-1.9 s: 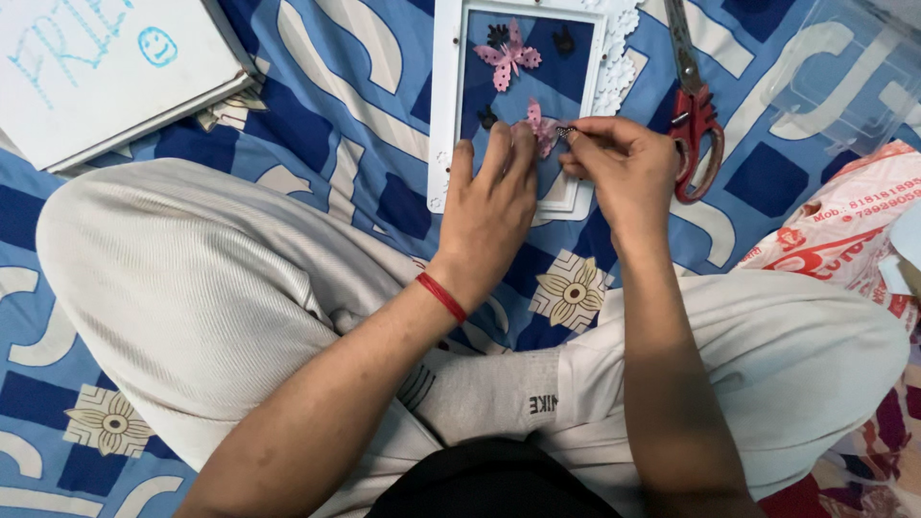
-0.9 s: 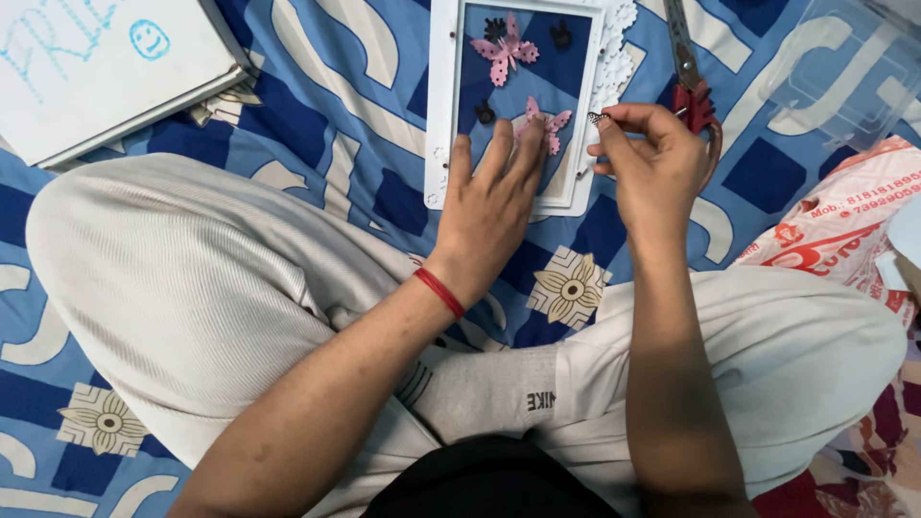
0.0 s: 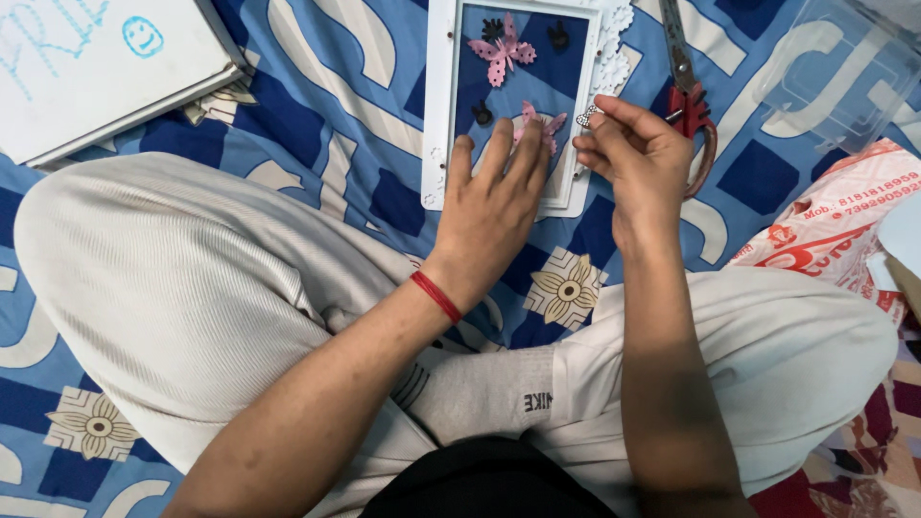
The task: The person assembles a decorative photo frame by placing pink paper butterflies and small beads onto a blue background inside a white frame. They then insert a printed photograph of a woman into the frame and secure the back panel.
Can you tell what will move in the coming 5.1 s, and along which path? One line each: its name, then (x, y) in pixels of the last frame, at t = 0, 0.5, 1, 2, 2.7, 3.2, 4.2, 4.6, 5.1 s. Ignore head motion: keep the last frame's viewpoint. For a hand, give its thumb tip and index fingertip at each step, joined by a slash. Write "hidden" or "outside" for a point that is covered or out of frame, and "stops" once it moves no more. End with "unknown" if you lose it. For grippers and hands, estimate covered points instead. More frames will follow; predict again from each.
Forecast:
pink dotted butterfly: (538, 127) (546, 129) (546, 131) (546, 130) (557, 135) (556, 131) (554, 45) outside outside
small black patterned clip: (587, 117) (576, 98) (555, 99) stops
left hand: (529, 188)/(540, 137) (526, 191)/(539, 136) (526, 189)/(540, 136) (524, 189)/(539, 134) (527, 183)/(540, 132) (527, 180)/(539, 125) (766, 182)/(865, 112) outside outside
right hand: (596, 117)/(596, 101) (583, 102)/(590, 88) (565, 108)/(569, 88) (568, 111)/(581, 88) (560, 152)/(566, 147) (558, 153)/(565, 145) (887, 168)/(912, 146) outside outside

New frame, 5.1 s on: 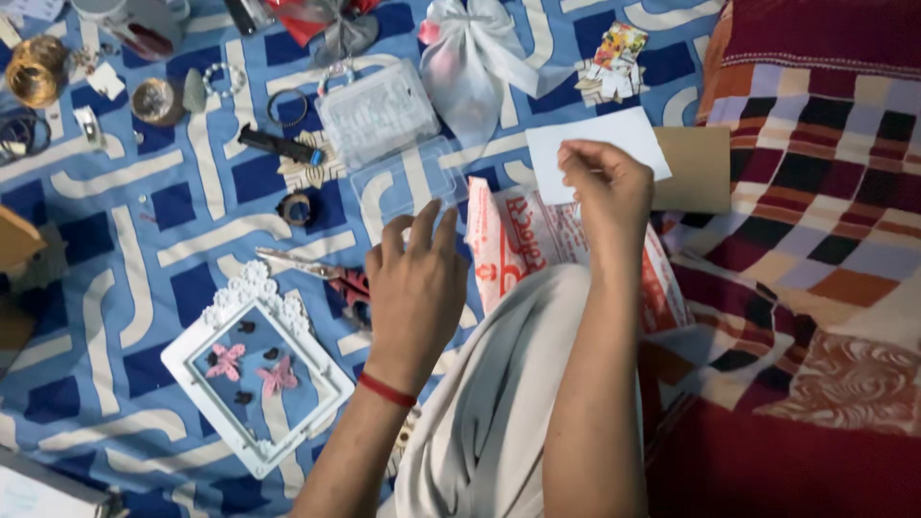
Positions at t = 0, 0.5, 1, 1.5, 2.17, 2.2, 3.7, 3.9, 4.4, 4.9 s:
pink dotted butterfly: hidden outside outside outside (307, 277) (317, 284) (291, 462) (291, 466) (295, 458) (293, 450)
left hand: (453, 260)/(448, 209) (523, 58)/(526, 23) (562, 25)/(569, 1) (541, 9)/(537, 4) (310, 323)/(296, 291) (302, 346)/(288, 312) (310, 452)/(318, 442) (309, 452)/(311, 439) (301, 458)/(297, 442) (324, 471)/(314, 452)
right hand: (564, 152)/(565, 144) (577, 65)/(603, 47) (611, 70)/(619, 57) (589, 68)/(598, 62) (357, 262)/(353, 261) (353, 274)/(350, 273) (333, 433)/(329, 422) (331, 442)/(329, 431) (342, 437)/(346, 429) (337, 432)/(341, 424)

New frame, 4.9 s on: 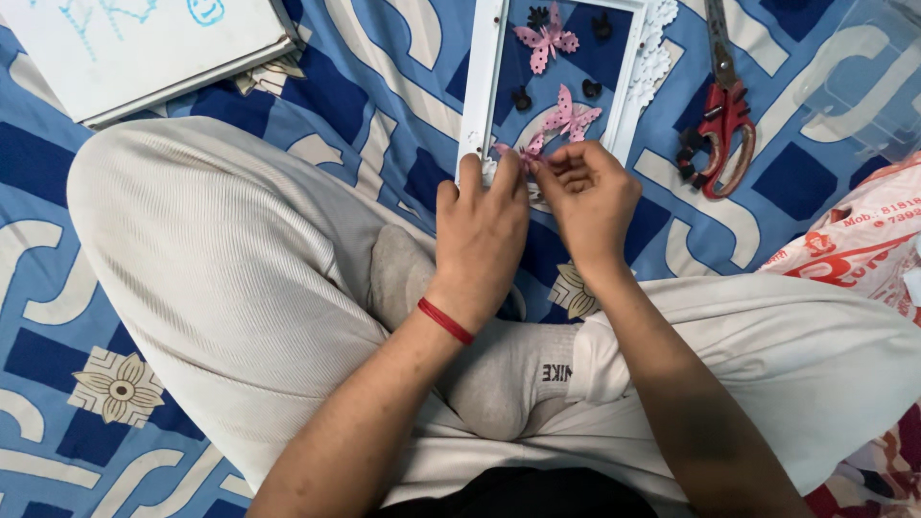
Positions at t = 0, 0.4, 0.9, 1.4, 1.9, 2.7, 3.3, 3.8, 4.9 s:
pink dotted butterfly: (571, 117) (571, 117) (557, 112) (552, 98) (560, 101) (593, 85) stops
pink dotted butterfly: (524, 155) (524, 148) (517, 146) (514, 150) (516, 149) (520, 148) (534, 145) (534, 145) (557, 135)
left hand: (510, 199)/(510, 164) (510, 200)/(513, 158) (518, 207)/(523, 155) (514, 207)/(520, 160) (517, 203)/(524, 161) (528, 202)/(538, 155) (527, 205)/(530, 160) (521, 201)/(524, 156) (523, 192)/(533, 142)
right hand: (538, 161)/(553, 159) (546, 167)/(556, 154) (550, 165)/(552, 124) (541, 155)/(546, 110) (575, 136)/(578, 97) (564, 167)/(546, 146) (566, 168)/(554, 145) (562, 175)/(546, 150) (573, 168)/(566, 137)

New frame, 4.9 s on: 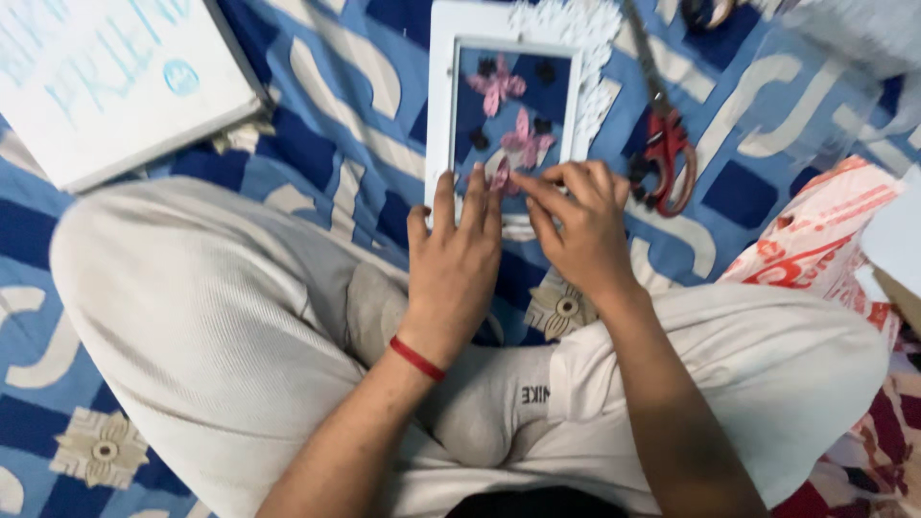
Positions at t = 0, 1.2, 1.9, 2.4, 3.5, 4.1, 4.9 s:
pink dotted butterfly: (504, 178) (504, 201) stops
small black patterned clip: hidden outside outside outside (558, 246) (546, 232) (533, 217)
left hand: (485, 231)/(489, 185) outside outside outside (545, 252)/(541, 250) (527, 235)/(527, 241) (529, 245)/(526, 243)
right hand: (529, 205)/(518, 178) outside outside outside (561, 259)/(542, 257) (553, 236)/(549, 233) (536, 221)/(537, 220)

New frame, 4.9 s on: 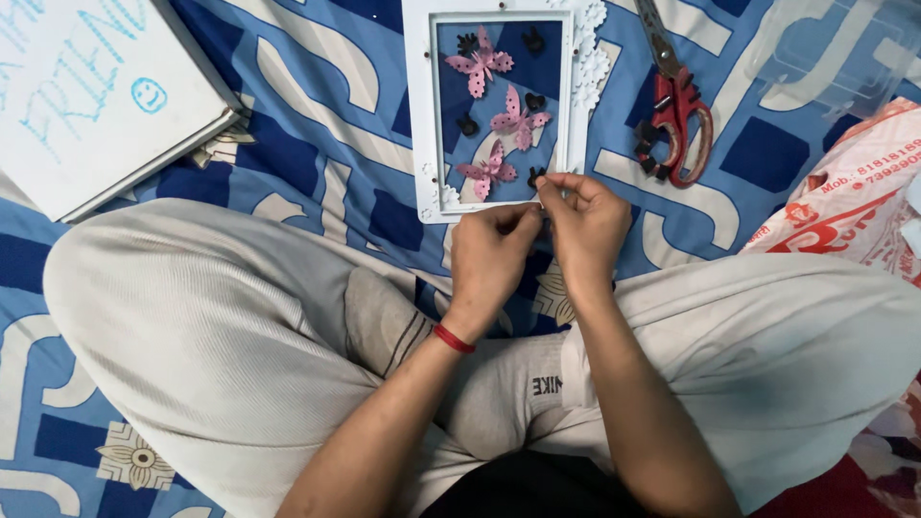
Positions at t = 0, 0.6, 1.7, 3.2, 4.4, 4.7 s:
small black patterned clip: (537, 177) (537, 172) hidden (546, 115) stops
printed photograph of a woman: (914, 194) (914, 194) (914, 194) outside outside (567, 36)
left hand: (534, 209)/(532, 205) (529, 206)/(529, 203) (601, 179)/(585, 190) outside (558, 276)/(494, 60) (471, 142)/(533, 123)
right hand: (543, 180)/(545, 178) (542, 176)/(545, 175) (724, 176)/(704, 175) outside (699, 206)/(749, 204) (532, 279)/(534, 276)

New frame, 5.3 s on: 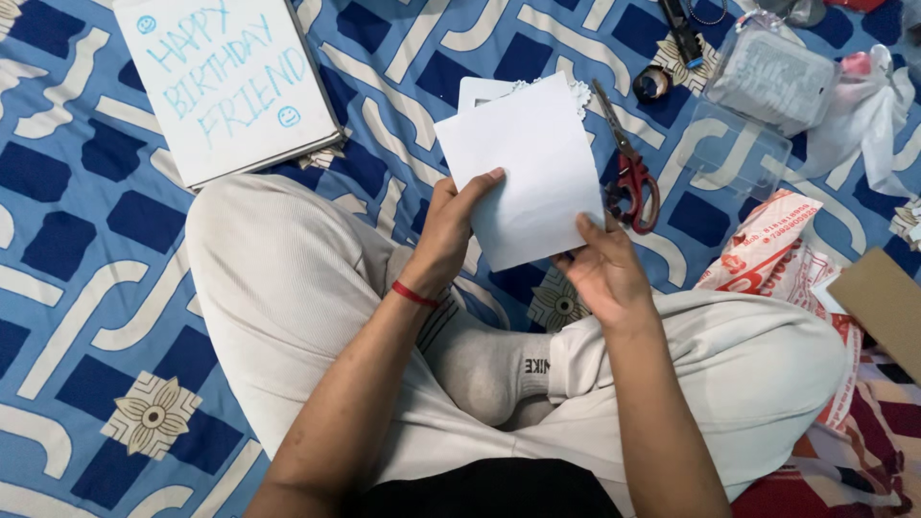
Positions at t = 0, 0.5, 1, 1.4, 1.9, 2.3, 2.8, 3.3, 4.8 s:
printed photograph of a woman: (521, 173) (530, 151) (505, 177) (488, 180) (499, 259) (531, 212) (522, 194) (519, 193) (515, 200)
left hand: (492, 176)/(505, 191) (497, 175)/(485, 144) (415, 189)/(488, 178) (484, 203)/(493, 197) (475, 275)/(432, 208) (488, 226)/(489, 174) (490, 205)/(493, 159) (485, 205)/(488, 158) (481, 219)/(486, 168)
right hand: (585, 218)/(579, 194) (579, 238)/(587, 228) (527, 256)/(516, 239) (558, 233)/(581, 198) (545, 278)/(542, 258) (571, 235)/(580, 203) (550, 218)/(561, 189) (549, 215)/(562, 187) (546, 225)/(558, 199)

